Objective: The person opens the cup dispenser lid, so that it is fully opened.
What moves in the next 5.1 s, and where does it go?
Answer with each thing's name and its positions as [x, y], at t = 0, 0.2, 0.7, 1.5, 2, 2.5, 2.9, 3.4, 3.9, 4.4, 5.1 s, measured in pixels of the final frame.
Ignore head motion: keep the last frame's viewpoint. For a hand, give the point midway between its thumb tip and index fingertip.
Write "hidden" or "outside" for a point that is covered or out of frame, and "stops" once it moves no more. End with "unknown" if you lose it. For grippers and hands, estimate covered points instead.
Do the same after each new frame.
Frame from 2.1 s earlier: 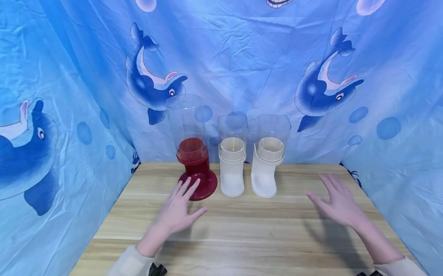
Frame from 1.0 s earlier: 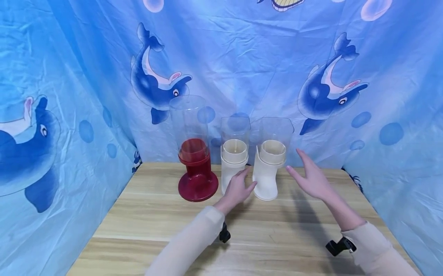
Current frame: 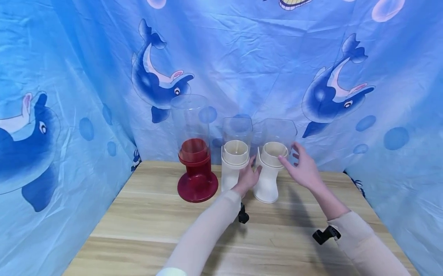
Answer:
white cup dispenser base: [269, 172] [269, 172] [270, 171] [278, 186] [277, 204] [275, 209] [272, 212] [268, 217] [266, 220] stops
clear plastic dispenser lid: [278, 141] [278, 141] [278, 141] [288, 152] [289, 170] [288, 174] [285, 180] [280, 184] [276, 185] stops
left hand: [255, 161] [257, 159] [259, 159] [264, 172] [264, 186] [263, 192] [259, 195] [255, 199] [252, 201] [250, 204] [248, 211]
right hand: [285, 149] [283, 149] [279, 154] [290, 167] [291, 186] [290, 192] [287, 194] [281, 196] [278, 195] [278, 196] [282, 205]

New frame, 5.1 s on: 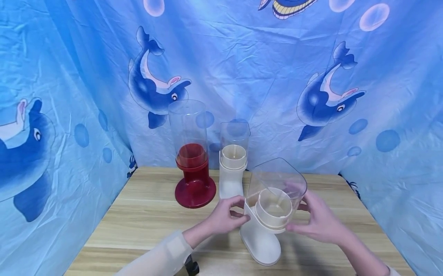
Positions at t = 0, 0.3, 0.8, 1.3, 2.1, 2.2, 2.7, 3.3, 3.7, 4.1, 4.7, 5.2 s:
right hand: [282, 206] [282, 206] [281, 205] [280, 206] [275, 200] [274, 199] [272, 198] [279, 173] [271, 180] [270, 183] [267, 182] [269, 186]

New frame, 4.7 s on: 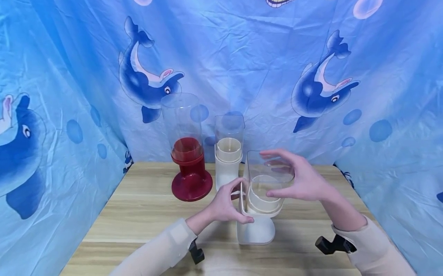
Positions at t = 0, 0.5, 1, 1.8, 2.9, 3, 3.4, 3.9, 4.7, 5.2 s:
right hand: [261, 175] [263, 178] [262, 177] [263, 174] [265, 170] [267, 166] [266, 185] [266, 187] [269, 177] [269, 177]

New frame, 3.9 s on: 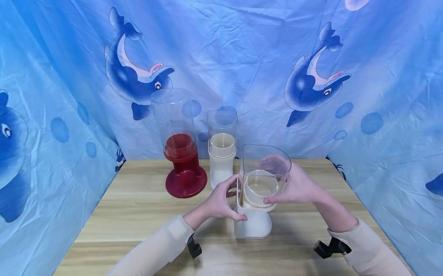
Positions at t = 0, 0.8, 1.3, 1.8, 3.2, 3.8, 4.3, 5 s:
clear plastic dispenser lid: [264, 172] [265, 171] [265, 170] [264, 171] [265, 168] [266, 168] [269, 168] [286, 154]
left hand: [243, 203] [242, 195] stops
right hand: [260, 182] [262, 173] [263, 173] [262, 167] [261, 163] [263, 161] [263, 158] [284, 136]

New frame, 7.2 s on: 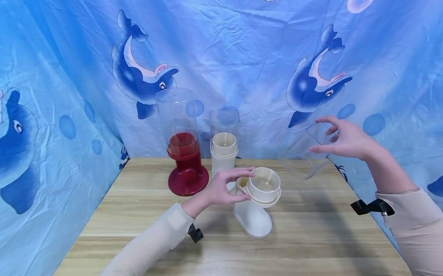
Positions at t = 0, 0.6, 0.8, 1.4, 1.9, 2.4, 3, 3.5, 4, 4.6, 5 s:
white cup dispenser base: [258, 201] [259, 201] [259, 201] [258, 200] [259, 192] [259, 186] [260, 178] [260, 172] [259, 166] [259, 162] [259, 162]
clear plastic dispenser lid: [307, 150] [306, 153] [306, 153] [305, 155] [304, 158] [301, 164] [296, 167] [291, 169] [288, 168] stops
left hand: [249, 189] [255, 184] [255, 182] [255, 182] [257, 174] [258, 169] [258, 160] [258, 151] [257, 145] [256, 142] [255, 141]
right hand: [311, 134] [310, 137] [310, 137] [308, 139] [305, 142] [303, 147] [298, 150] [291, 152] stops

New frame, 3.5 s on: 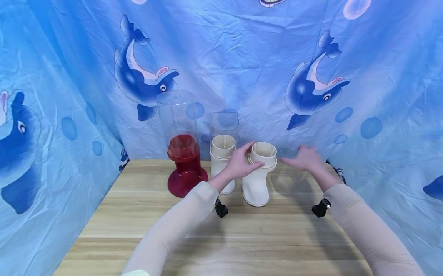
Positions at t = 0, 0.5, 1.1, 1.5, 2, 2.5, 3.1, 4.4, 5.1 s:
white cup dispenser base: [259, 173] [258, 168] [259, 164] stops
left hand: [257, 152] [256, 147] [256, 144] [255, 143] [253, 158] [214, 154] [214, 153] stops
right hand: [290, 154] [286, 153] [286, 152] [288, 154] [288, 154] [288, 155] [288, 155] [287, 155] [269, 114]

